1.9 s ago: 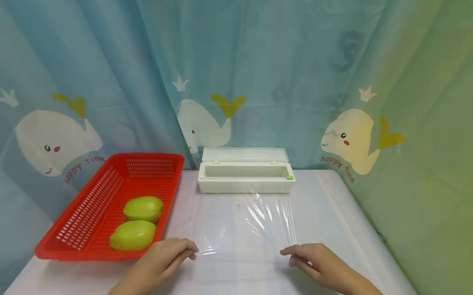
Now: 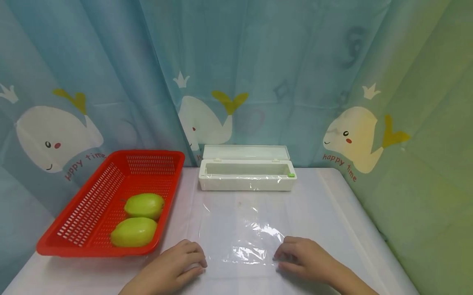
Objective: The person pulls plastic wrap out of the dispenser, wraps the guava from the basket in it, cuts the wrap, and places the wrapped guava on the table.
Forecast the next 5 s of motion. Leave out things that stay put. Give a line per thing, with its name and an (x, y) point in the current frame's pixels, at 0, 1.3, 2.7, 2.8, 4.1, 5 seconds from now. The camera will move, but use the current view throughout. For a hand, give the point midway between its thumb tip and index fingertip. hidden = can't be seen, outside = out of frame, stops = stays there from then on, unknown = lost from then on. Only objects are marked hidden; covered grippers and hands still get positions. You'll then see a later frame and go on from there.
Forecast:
green guava: (145, 206) (145, 206) (145, 204) (145, 203) (138, 214) (175, 214)
left hand: (204, 273) (137, 225) (126, 230) (125, 229) (134, 213) (173, 213)
right hand: (277, 265) (200, 220) (125, 230) (126, 229) (142, 215) (179, 215)

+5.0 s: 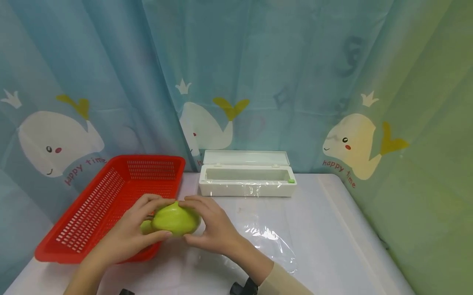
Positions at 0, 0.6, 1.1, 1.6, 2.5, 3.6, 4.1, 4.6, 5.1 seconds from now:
clear plastic wrap sheet: (251, 229) (251, 229) (251, 229) (251, 229) (251, 229) (251, 229) (251, 229) (254, 245) (251, 220)
green guava: (176, 220) (201, 221) (224, 221) (244, 225) (247, 223) stops
left hand: (174, 218) (198, 221) (221, 220) (239, 221) (241, 222) (219, 269) (204, 265) (196, 262) (198, 246)
right hand: (180, 221) (205, 224) (227, 224) (246, 227) (249, 226) (251, 224) (287, 250) (294, 271) (296, 239)

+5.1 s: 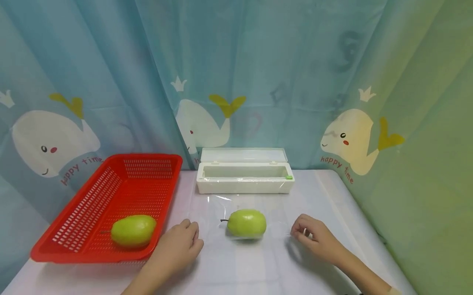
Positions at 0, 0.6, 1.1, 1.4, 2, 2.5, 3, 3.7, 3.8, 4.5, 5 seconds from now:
clear plastic wrap sheet: (244, 217) (255, 209) (257, 205) (256, 205) (253, 204) (248, 206) (246, 205) (247, 202) (248, 202) (245, 197) (246, 197)
green guava: (247, 223) (247, 213) (250, 212) (250, 212) (248, 213) (247, 212) (246, 211) (248, 206) (248, 205) (246, 199) (246, 198)
left hand: (196, 244) (247, 213) (254, 207) (253, 204) (249, 202) (245, 200) (247, 202) (245, 211) (246, 208) (246, 197) (245, 198)
right hand: (294, 235) (288, 211) (288, 204) (293, 195) (260, 222) (255, 214) (252, 211) (252, 205) (253, 206) (249, 203) (246, 200)

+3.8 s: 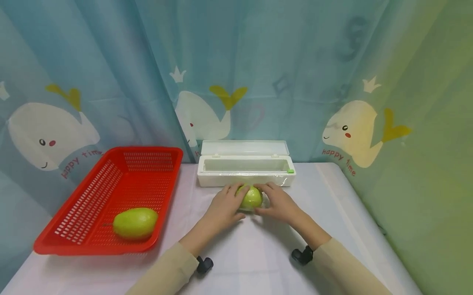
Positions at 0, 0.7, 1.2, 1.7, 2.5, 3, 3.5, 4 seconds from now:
left hand: (247, 201) (247, 191) (246, 192) (247, 192) (247, 190) (248, 191) (250, 192) (247, 196)
right hand: (254, 199) (250, 196) (247, 193) stops

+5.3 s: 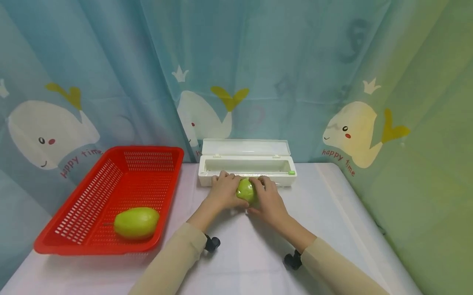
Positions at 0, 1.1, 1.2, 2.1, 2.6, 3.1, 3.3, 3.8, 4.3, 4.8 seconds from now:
left hand: (245, 193) (241, 188) (241, 187) (241, 184) (241, 183) (239, 183) (238, 186) (232, 187) (204, 177) (204, 173)
right hand: (248, 195) (247, 191) (246, 191) (249, 189) (251, 187) (250, 187) (250, 190) (252, 191) (261, 186) (290, 168)

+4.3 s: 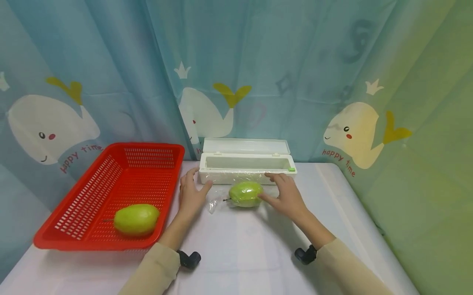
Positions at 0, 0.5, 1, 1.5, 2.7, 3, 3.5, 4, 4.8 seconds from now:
green cutter slider: (292, 169) (292, 168) (290, 169) (285, 170) (273, 170) (268, 170) (264, 170) (261, 169) (254, 169)
right hand: (262, 185) (291, 167) (289, 170) (285, 171) (271, 171) (266, 170) (261, 170) (259, 170) (252, 170)

